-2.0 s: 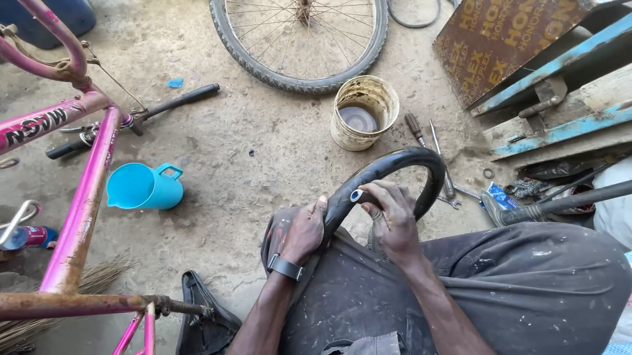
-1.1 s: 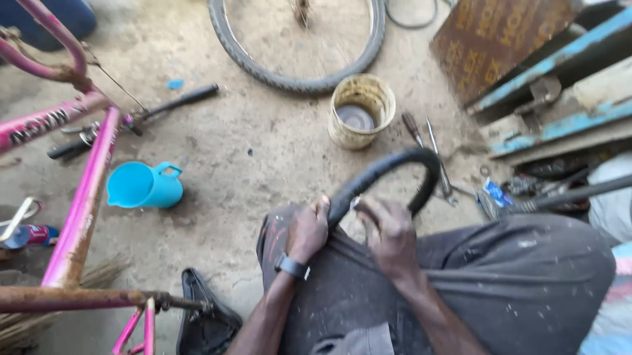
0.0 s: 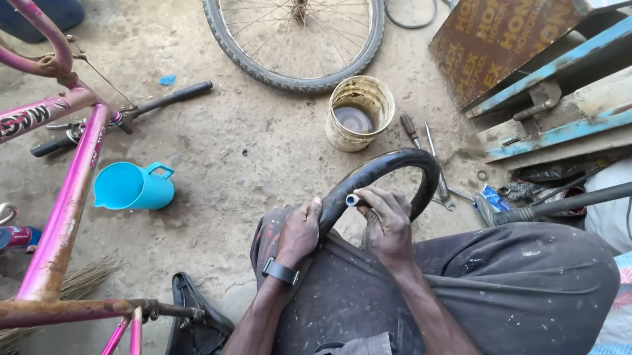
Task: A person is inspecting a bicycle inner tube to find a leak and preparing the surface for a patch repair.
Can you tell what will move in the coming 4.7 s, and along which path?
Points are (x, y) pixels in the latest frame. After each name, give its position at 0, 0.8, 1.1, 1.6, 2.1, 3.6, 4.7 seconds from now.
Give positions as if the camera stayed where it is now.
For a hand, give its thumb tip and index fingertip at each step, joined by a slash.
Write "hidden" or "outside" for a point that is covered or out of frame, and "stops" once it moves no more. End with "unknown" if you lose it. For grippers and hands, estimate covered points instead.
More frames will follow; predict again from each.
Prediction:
black bicycle inner tube: (359, 177) (358, 179) (359, 177) (351, 180) (353, 177) (354, 182) (346, 174)
sandpaper-wrapped pipe tool: (358, 201) (345, 211) (334, 216) (362, 197) (347, 205) (347, 211) (361, 189)
left hand: (313, 199)/(318, 223) (315, 196)/(320, 223) (314, 195)/(322, 220) (317, 197)/(323, 224) (314, 197)/(320, 221) (316, 196)/(322, 220) (313, 184)/(321, 208)
right hand: (357, 206)/(355, 191) (349, 216)/(344, 204) (336, 220)/(331, 208) (361, 205)/(358, 190) (347, 211)/(343, 196) (347, 219)/(342, 202) (361, 199)/(357, 180)

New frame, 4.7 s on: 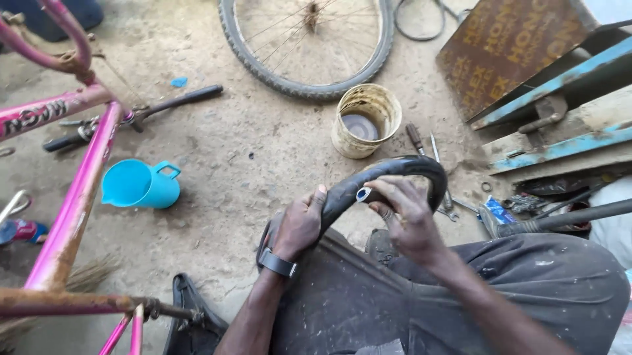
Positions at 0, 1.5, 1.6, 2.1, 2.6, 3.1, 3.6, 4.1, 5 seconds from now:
black bicycle inner tube: (355, 181) (359, 126) (356, 116) (333, 146) (315, 159) (328, 161) (339, 161) (328, 157) (333, 184)
sandpaper-wrapped pipe tool: (371, 195) (422, 116) (426, 108) (389, 133) (374, 152) (389, 152) (423, 179) (354, 240) (394, 176)
left hand: (323, 190)/(329, 214) (376, 169)/(380, 148) (391, 189)/(390, 174) (298, 154)/(297, 108) (245, 130)/(273, 135) (250, 133)/(275, 138) (256, 139)/(279, 143) (249, 139)/(269, 147) (377, 252)/(366, 221)
right hand: (371, 205)/(367, 186) (408, 133)/(420, 105) (417, 123)/(424, 95) (372, 155)/(376, 116) (360, 179)/(360, 136) (366, 178)/(376, 137) (384, 201)/(400, 174) (347, 252)/(345, 241) (379, 175)/(386, 170)

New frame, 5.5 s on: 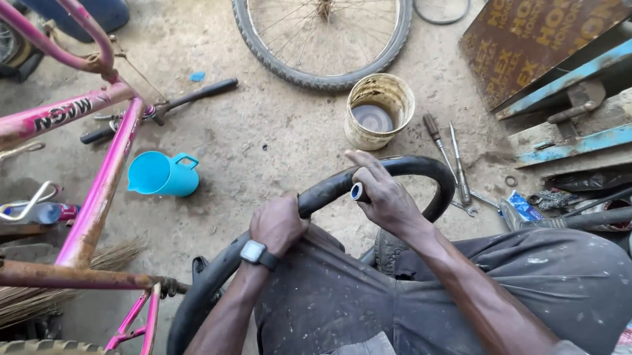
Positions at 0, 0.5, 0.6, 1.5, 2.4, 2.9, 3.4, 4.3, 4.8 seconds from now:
black bicycle inner tube: (328, 190) (326, 195) (328, 202) (332, 205) (338, 214) (344, 213) (341, 209) (327, 197) (326, 205)
sandpaper-wrapped pipe tool: (361, 193) (361, 208) (372, 197) (321, 236) (319, 249) (330, 250) (333, 241) (321, 222) (317, 238)
left hand: (305, 222)/(294, 208) (300, 234)/(297, 224) (308, 243)/(300, 234) (300, 253)/(287, 248) (302, 251)/(301, 239) (307, 257)/(301, 247) (302, 256)/(296, 247) (293, 253)/(286, 253) (290, 255)/(275, 254)
right hand: (353, 192)/(358, 185) (340, 228)/(343, 208) (347, 214)/(359, 187) (314, 243)/(319, 223) (314, 253)/(316, 234) (324, 255)/(327, 235) (328, 247)/(332, 225) (316, 228)/(319, 208) (320, 246)/(317, 225)

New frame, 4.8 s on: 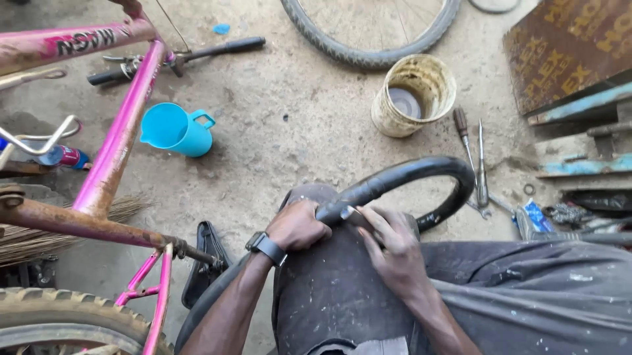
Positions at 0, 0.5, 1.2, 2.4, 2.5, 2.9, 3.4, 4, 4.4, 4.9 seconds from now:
sandpaper-wrapped pipe tool: (359, 221) (351, 210) (353, 208) (339, 220) (358, 207) (355, 209) (363, 207) (345, 217) (358, 208) (352, 212)
left hand: (324, 234)/(309, 230) (327, 231)/(321, 235) (330, 234)/(324, 231) stops
right hand: (361, 230)/(361, 207) (341, 215)/(353, 194) (354, 216)/(352, 198) (341, 227)/(340, 211) (358, 216)/(358, 197) (357, 219)/(355, 200) (365, 214)/(363, 195) (347, 226)/(345, 209) (359, 216)/(358, 198) (353, 221)/(350, 203)

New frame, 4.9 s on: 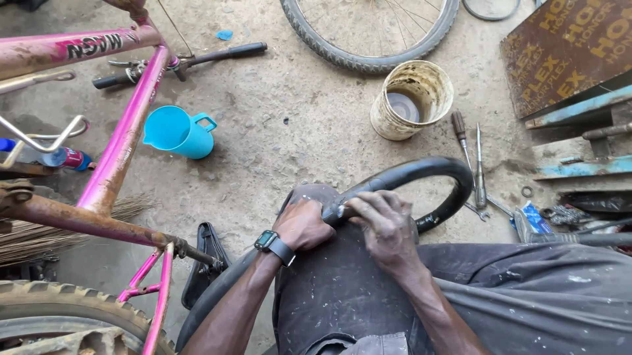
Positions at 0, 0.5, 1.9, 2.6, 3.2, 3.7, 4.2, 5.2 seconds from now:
sandpaper-wrapped pipe tool: (349, 211) (350, 213) (350, 217) (351, 213) (358, 208) (374, 203) (382, 210) (365, 207)
right hand: (349, 220)/(346, 202) (352, 221)/(349, 203) (350, 225)/(349, 207) (353, 221)/(350, 203) (360, 216)/(358, 198) (369, 210)/(376, 190) (376, 215)/(386, 198) (355, 211)/(366, 191)

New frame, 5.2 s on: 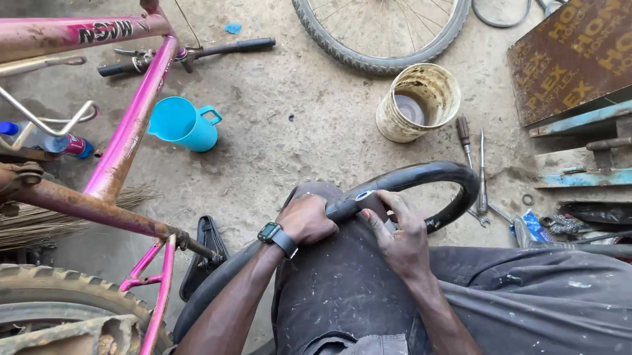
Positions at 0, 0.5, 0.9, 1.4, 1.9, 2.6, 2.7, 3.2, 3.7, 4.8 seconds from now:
sandpaper-wrapped pipe tool: (373, 206) (369, 215) (364, 208) (373, 213) (363, 217) (363, 214) (364, 212) (353, 208) (357, 219) (349, 206)
right hand: (363, 209)/(375, 190) (358, 216)/(368, 198) (354, 211)/(364, 193) (365, 220)/(369, 197) (354, 219)/(359, 201) (352, 216)/(360, 197) (355, 214)/(362, 196) (346, 210)/(353, 192) (347, 221)/(357, 200) (340, 207)/(349, 188)

